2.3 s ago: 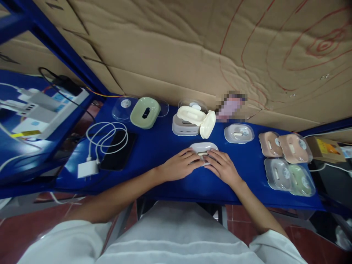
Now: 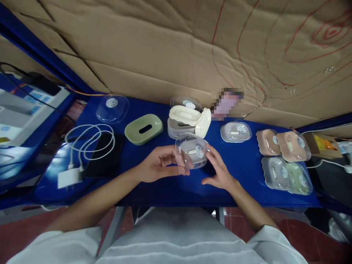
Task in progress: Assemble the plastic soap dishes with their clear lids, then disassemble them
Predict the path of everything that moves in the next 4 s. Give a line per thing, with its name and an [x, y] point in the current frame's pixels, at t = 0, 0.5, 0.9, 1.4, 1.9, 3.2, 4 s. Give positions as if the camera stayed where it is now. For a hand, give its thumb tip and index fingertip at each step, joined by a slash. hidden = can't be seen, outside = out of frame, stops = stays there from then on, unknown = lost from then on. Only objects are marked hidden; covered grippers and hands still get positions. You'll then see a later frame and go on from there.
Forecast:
lavender-gray soap dish: [192, 155] [192, 155] [193, 152] [197, 155] [203, 156] [243, 156] [243, 156]
lavender-gray soap dish: [181, 127] [181, 127] [181, 127] [181, 127] [181, 127] [177, 128] [189, 159]
cream oval tray: [203, 123] [203, 123] [203, 123] [203, 123] [203, 123] [200, 124] [195, 174]
clear plastic lid: [191, 150] [196, 148] [194, 150] [198, 153] [204, 154] [245, 154] [245, 154]
left hand: [185, 172]/[181, 168] [186, 154]/[182, 142] [189, 165]/[192, 160] [190, 167]/[195, 165] [193, 167]/[199, 164] [176, 140]/[181, 131] [190, 172]/[191, 169]
right hand: [199, 182]/[206, 154] [206, 161]/[209, 147] [204, 163]/[203, 148] [208, 167]/[208, 156] [213, 169]/[215, 157] [194, 140]/[197, 132] [214, 170]/[206, 165]

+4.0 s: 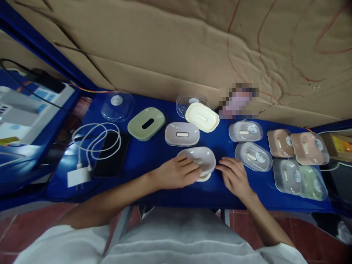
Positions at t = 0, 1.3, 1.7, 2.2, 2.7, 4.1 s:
lavender-gray soap dish: [197, 161] [193, 164] [192, 160] [189, 161] [191, 159] [199, 163]
clear plastic lid: [186, 109] [184, 114] [183, 112] [199, 151] [191, 158] [199, 163]
left hand: [197, 174]/[198, 171] [191, 176]/[191, 172] [190, 173]/[189, 170] [185, 171]/[188, 172] [182, 172]/[188, 163] [189, 172]/[198, 161]
right hand: [222, 172]/[214, 167] [196, 126]/[191, 121] [190, 120]/[190, 120] [222, 145]/[212, 145] [205, 158]/[203, 144] [196, 176]/[198, 167]

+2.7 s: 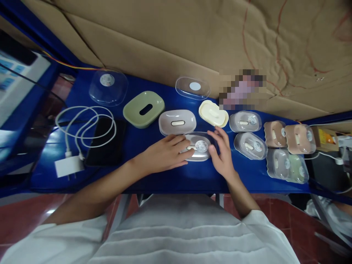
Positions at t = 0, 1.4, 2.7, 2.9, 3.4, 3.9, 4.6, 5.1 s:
lavender-gray soap dish: [194, 148] [201, 151] [259, 135] stops
lavender-gray soap dish: [177, 122] [177, 122] [181, 124] [185, 129] [181, 118] stops
green soap dish: [144, 109] [144, 109] [144, 109] [144, 109] [144, 109] [146, 107] [188, 128] [187, 149]
cream oval tray: hidden hidden hidden [189, 142] [187, 148] [189, 152] stops
clear plastic lid: [196, 146] [203, 151] [261, 133] stops
left hand: [184, 161]/[190, 152] [190, 161]/[201, 150] [179, 136]/[185, 130] [183, 137]/[189, 131] [179, 131]/[185, 125] [155, 116]/[157, 104] [180, 141]/[192, 136] [189, 166]/[195, 156]
right hand: [209, 147]/[206, 133] [197, 165]/[202, 155] [249, 143]/[275, 135] [228, 146]/[248, 132] [187, 162]/[183, 157] [204, 148]/[198, 145] [210, 150]/[207, 146] [189, 168]/[189, 149]

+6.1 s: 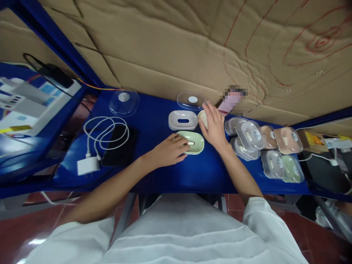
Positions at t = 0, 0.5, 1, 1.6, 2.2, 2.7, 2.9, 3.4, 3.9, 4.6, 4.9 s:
lavender-gray soap dish: [183, 120] [183, 120] [183, 120] [183, 120] [183, 120] [183, 120] [183, 120] [165, 121] [182, 118] [189, 141] [189, 141]
green soap dish: [190, 143] [188, 141] [192, 142] [195, 145] [193, 144] [194, 147] [200, 141] [204, 136] [194, 128] [179, 116] [179, 116]
cream oval tray: [203, 120] [203, 120] [203, 120] [203, 120] [203, 120] [203, 120] [203, 120] [203, 120] [203, 120] [209, 128] [213, 131]
clear plastic lid: [191, 100] [200, 116] [193, 144] [196, 143] [194, 143] [194, 145] [200, 140] [205, 134] [195, 126] [180, 114] [180, 114]
left hand: [187, 154]/[187, 150] [185, 151]/[186, 147] [187, 152]/[190, 129] [192, 156]/[195, 133] [191, 156]/[195, 133] [185, 156]/[194, 134] [179, 141]/[190, 128] [166, 132]/[170, 126] [178, 135]/[181, 130] [185, 153]/[186, 151] [184, 152]/[186, 150]
right hand: [201, 121]/[201, 106] [208, 116]/[204, 113] [194, 159]/[196, 139] [192, 157]/[190, 143] [192, 157]/[191, 142] [195, 159]/[197, 139] [198, 155]/[202, 136] [206, 145]/[215, 136] [202, 147]/[202, 133] [211, 141]/[210, 137] [225, 137]/[220, 136]

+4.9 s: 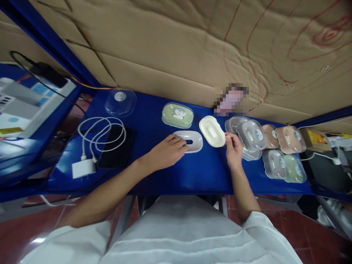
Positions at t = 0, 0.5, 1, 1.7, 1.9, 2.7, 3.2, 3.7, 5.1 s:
lavender-gray soap dish: [252, 136] [252, 136] [252, 136] [252, 136] [252, 136] [252, 136] [252, 136] [251, 134] [199, 135]
lavender-gray soap dish: [188, 142] [196, 143] [200, 142] [196, 144] [196, 144] [193, 145] [192, 143] [176, 139] [168, 145]
cream oval tray: [212, 131] [204, 152] [202, 153] hidden hidden hidden hidden hidden hidden
clear plastic lid: [254, 134] [254, 134] [254, 134] [254, 134] [254, 134] [254, 134] [254, 134] [253, 133] [209, 113]
clear plastic lid: [120, 102] [120, 102] [120, 102] [121, 101] [121, 100] [191, 144] [192, 142] [176, 138] [169, 143]
left hand: [183, 152]/[185, 150] [190, 154]/[193, 152] [198, 158]/[204, 149] [139, 107]/[133, 100] [138, 104]/[122, 97] [188, 157]/[197, 140] [187, 156]/[196, 139] [174, 151]/[180, 137] [161, 124]/[167, 117]
right hand: [225, 137]/[220, 136] [218, 138]/[212, 134] [215, 142]/[212, 133] [202, 154]/[197, 143] [201, 156]/[198, 143] [199, 157]/[200, 140] [199, 155]/[198, 139] [250, 136]/[273, 125] [200, 144]/[196, 135]

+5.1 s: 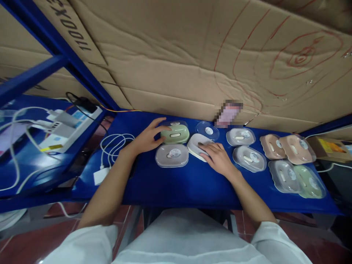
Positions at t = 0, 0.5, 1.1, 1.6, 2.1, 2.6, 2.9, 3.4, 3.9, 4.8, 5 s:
lavender-gray soap dish: [249, 158] [249, 158] [249, 158] [249, 158] [249, 158] [247, 157] [243, 168] [238, 165] [221, 155] [226, 141] [226, 141]
lavender-gray soap dish: [200, 147] [214, 130] stops
lavender-gray soap dish: [172, 155] [172, 155] [183, 165] [180, 166] [186, 157] [191, 132] stops
green soap dish: [175, 134] [175, 134] [175, 131] [174, 128] [171, 124] stops
cream oval tray: [194, 153] [204, 147] stops
cream oval tray: hidden hidden hidden hidden [180, 173] [185, 166] [180, 154] stops
clear plastic lid: [251, 158] [251, 158] [251, 158] [251, 158] [251, 158] [247, 155] [244, 164] [245, 157] stops
clear plastic lid: [173, 154] [173, 154] [182, 162] [185, 146] [185, 146] hidden hidden hidden hidden hidden hidden
clear plastic lid: [241, 136] [241, 136] [241, 136] [241, 136] [241, 136] [241, 136] [241, 136] [241, 136] [241, 136] [245, 137] [248, 131]
left hand: [166, 138]/[171, 131] [170, 139]/[174, 130] [172, 138]/[176, 132] [169, 135]/[174, 130] [173, 143]/[178, 140] [193, 179]/[192, 170] [188, 164]/[192, 158] stops
right hand: [201, 155]/[197, 147] [191, 165]/[187, 153] [183, 173]/[180, 160] [180, 185]/[177, 175] [188, 169]/[183, 163] [233, 148]/[232, 140] [240, 176]/[242, 161] [235, 173]/[236, 163] [218, 166]/[216, 156] [247, 140]/[248, 135] [245, 142]/[243, 138]

